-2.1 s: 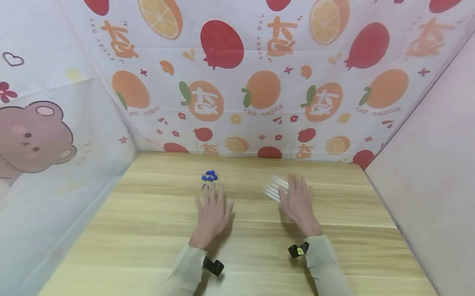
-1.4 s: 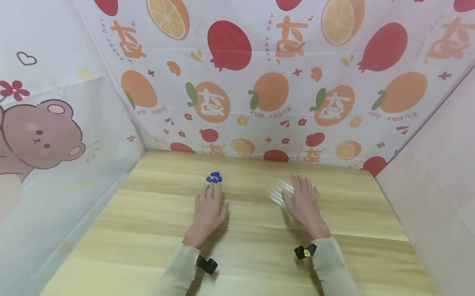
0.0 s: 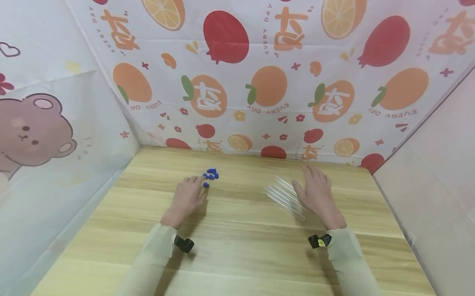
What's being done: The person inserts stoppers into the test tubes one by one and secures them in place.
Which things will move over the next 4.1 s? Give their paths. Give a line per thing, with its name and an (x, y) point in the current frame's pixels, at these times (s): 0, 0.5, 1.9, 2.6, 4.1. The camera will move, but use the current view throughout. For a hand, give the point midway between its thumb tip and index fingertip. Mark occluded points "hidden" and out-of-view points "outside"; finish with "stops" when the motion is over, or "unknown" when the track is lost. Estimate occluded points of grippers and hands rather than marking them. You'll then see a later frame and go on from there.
right hand: (286, 173) (288, 173) (290, 180) (286, 183) (274, 202)

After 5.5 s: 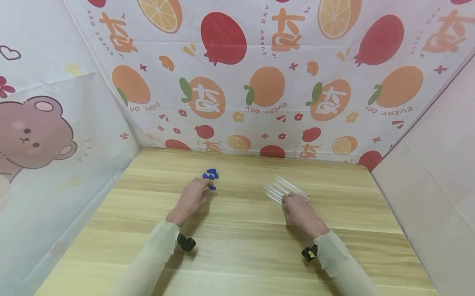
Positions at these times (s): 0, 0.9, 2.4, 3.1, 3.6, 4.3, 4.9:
blue stopper: (212, 187) (216, 188) (229, 176) (241, 171) (244, 171) (244, 171) (237, 163)
clear test tube: (282, 206) (282, 209) (283, 182) (275, 177) (269, 177) (265, 178) (258, 174)
left hand: (200, 190) (203, 191) (215, 178) (228, 172) (230, 172) (231, 171) (230, 162)
right hand: (275, 210) (275, 213) (273, 183) (269, 181) (266, 182) (261, 182) (252, 181)

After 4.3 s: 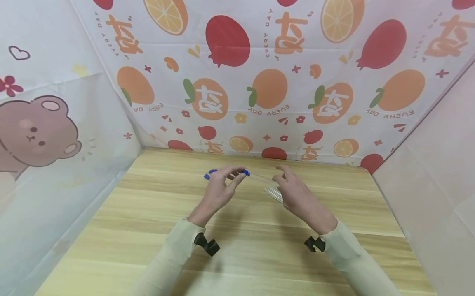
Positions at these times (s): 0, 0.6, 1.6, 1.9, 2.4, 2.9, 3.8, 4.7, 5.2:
blue stopper: (246, 173) (240, 165) (234, 160) (236, 161) (235, 166) hidden hidden (247, 180) (252, 180)
clear test tube: (267, 180) (261, 176) (255, 175) (256, 175) (254, 177) (255, 180) (254, 193) (253, 198) (254, 199)
left hand: (234, 172) (233, 164) (226, 158) (228, 160) (225, 166) (226, 170) (228, 181) (234, 182) (238, 184)
right hand: (263, 184) (255, 183) (248, 182) (249, 181) (249, 181) (250, 186) (248, 200) (243, 203) (244, 203)

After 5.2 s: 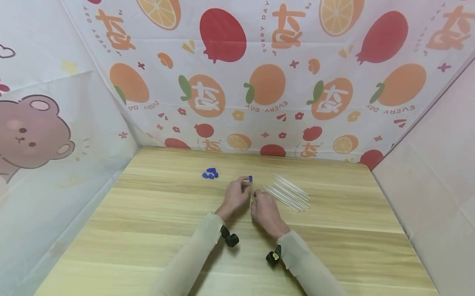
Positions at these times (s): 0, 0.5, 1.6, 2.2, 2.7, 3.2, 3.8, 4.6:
left hand: (236, 183) (236, 186) (235, 187) (234, 187) (232, 188) (222, 189) (206, 191) (195, 193)
right hand: (241, 202) (241, 203) (248, 192) (257, 188) (267, 189) (272, 196) (273, 201) (272, 206)

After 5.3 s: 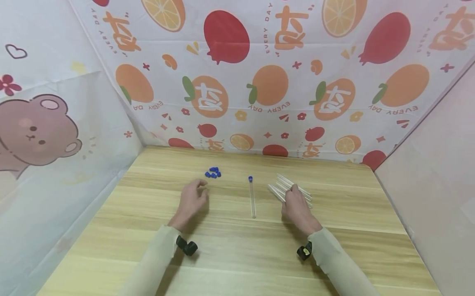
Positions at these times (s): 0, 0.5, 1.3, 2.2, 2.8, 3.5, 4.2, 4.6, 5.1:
blue stopper: (207, 174) (207, 174) (207, 174) (208, 175) (209, 175) (203, 175) (209, 169) (215, 167) (222, 167)
clear test tube: (284, 197) (286, 194) (288, 188) (287, 183) (286, 181) (286, 179) (283, 176) (280, 174) (277, 174)
left hand: (193, 187) (190, 182) (192, 175) (193, 174) (193, 176) (188, 175) (192, 168) (199, 165) (207, 165)
right hand: (276, 204) (277, 200) (279, 193) (278, 188) (278, 186) (278, 184) (277, 179) (275, 177) (271, 177)

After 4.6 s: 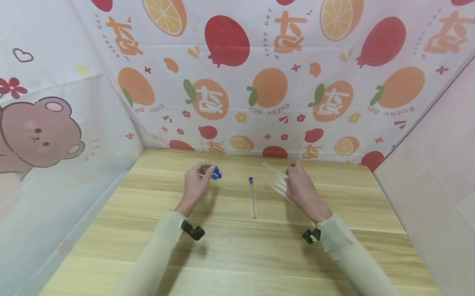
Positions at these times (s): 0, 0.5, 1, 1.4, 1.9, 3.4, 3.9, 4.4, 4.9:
blue stopper: (216, 168) (223, 168) (229, 168) (233, 169) (238, 170) (240, 170) (240, 166) stops
clear test tube: (281, 174) (277, 174) (275, 172) (270, 173) (263, 176) stops
left hand: (200, 166) (208, 166) (215, 166) (218, 166) (223, 168) (226, 169) (227, 163) (231, 164) (236, 167)
right hand: (275, 178) (272, 178) (270, 176) (266, 176) (260, 180) stops

